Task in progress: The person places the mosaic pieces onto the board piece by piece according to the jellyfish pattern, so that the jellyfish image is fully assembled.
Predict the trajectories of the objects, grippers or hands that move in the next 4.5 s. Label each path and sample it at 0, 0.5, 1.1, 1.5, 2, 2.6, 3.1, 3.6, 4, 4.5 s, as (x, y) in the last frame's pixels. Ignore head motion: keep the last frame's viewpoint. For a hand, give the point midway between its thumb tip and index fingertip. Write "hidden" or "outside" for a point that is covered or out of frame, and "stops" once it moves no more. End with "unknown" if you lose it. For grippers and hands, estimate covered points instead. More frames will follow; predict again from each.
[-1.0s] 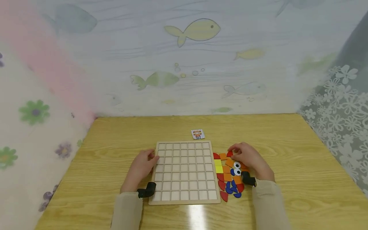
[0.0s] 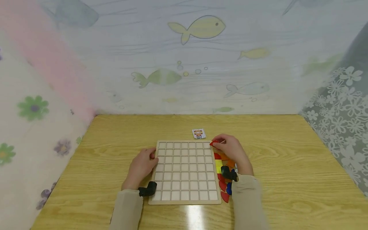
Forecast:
red quarter-circle tile: (213, 144) (193, 145) (175, 148) (170, 152) stops
right hand: (211, 143) (192, 143) (174, 146) (169, 150) (168, 151) (171, 150) (184, 151) (201, 151) (213, 151) (221, 155)

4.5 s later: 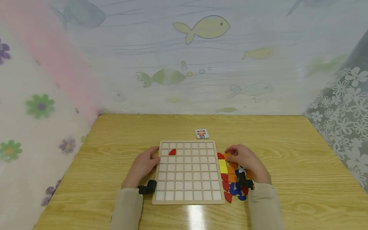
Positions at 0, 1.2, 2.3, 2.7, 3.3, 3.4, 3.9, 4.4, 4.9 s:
orange square tile: (228, 156) (223, 148) (199, 147) (191, 149) (184, 152) stops
right hand: (224, 155) (220, 146) (196, 144) (189, 147) (183, 150) (182, 151) (182, 151) (182, 151) (192, 150)

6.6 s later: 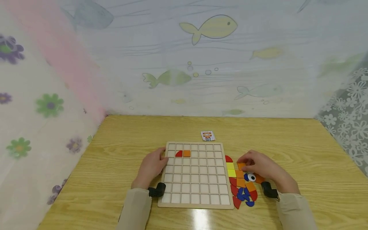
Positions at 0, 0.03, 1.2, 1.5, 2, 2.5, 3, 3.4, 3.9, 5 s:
orange square tile: (241, 166) (241, 166) (222, 152) (216, 150) (203, 150) (196, 153) stops
right hand: (237, 165) (238, 165) (218, 151) (212, 149) (200, 149) (194, 151) (193, 152) (193, 153) (197, 151) (224, 162)

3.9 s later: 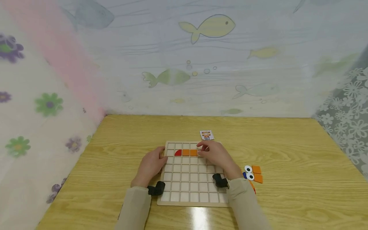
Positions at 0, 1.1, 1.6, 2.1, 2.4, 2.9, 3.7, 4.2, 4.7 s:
orange square tile: (238, 172) (238, 172) (238, 172) (236, 167) (235, 166) (235, 164) (221, 153) (212, 149) (202, 150)
right hand: (196, 150) (223, 161) (233, 167) (233, 166) (232, 165) (231, 163) (216, 152) (209, 147) (202, 149)

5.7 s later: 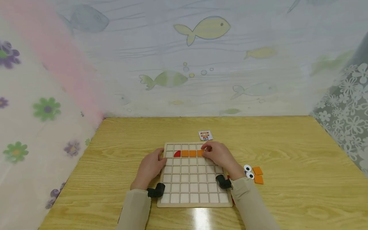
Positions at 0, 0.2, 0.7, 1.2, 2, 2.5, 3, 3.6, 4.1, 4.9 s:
red quarter-circle tile: (226, 158) (226, 158) (226, 158) (226, 158) (226, 158) (226, 159) (226, 158) (227, 156) (218, 153) (208, 153)
right hand: (200, 152) (202, 151) (211, 151) (225, 156) (226, 157) (224, 158) (223, 159) (224, 154) (215, 151) (206, 152)

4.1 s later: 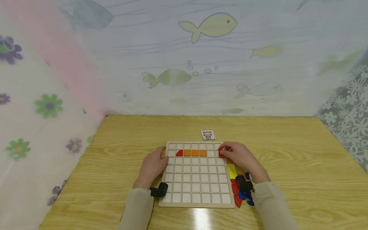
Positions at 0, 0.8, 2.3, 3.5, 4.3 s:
red quarter-circle tile: (221, 153) (210, 153) (220, 151) stops
wooden grid board: (196, 174) (196, 174) (205, 171) stops
left hand: (165, 151) (165, 152) (174, 155) stops
right hand: (218, 151) (209, 152) (223, 150) (245, 162) (243, 181)

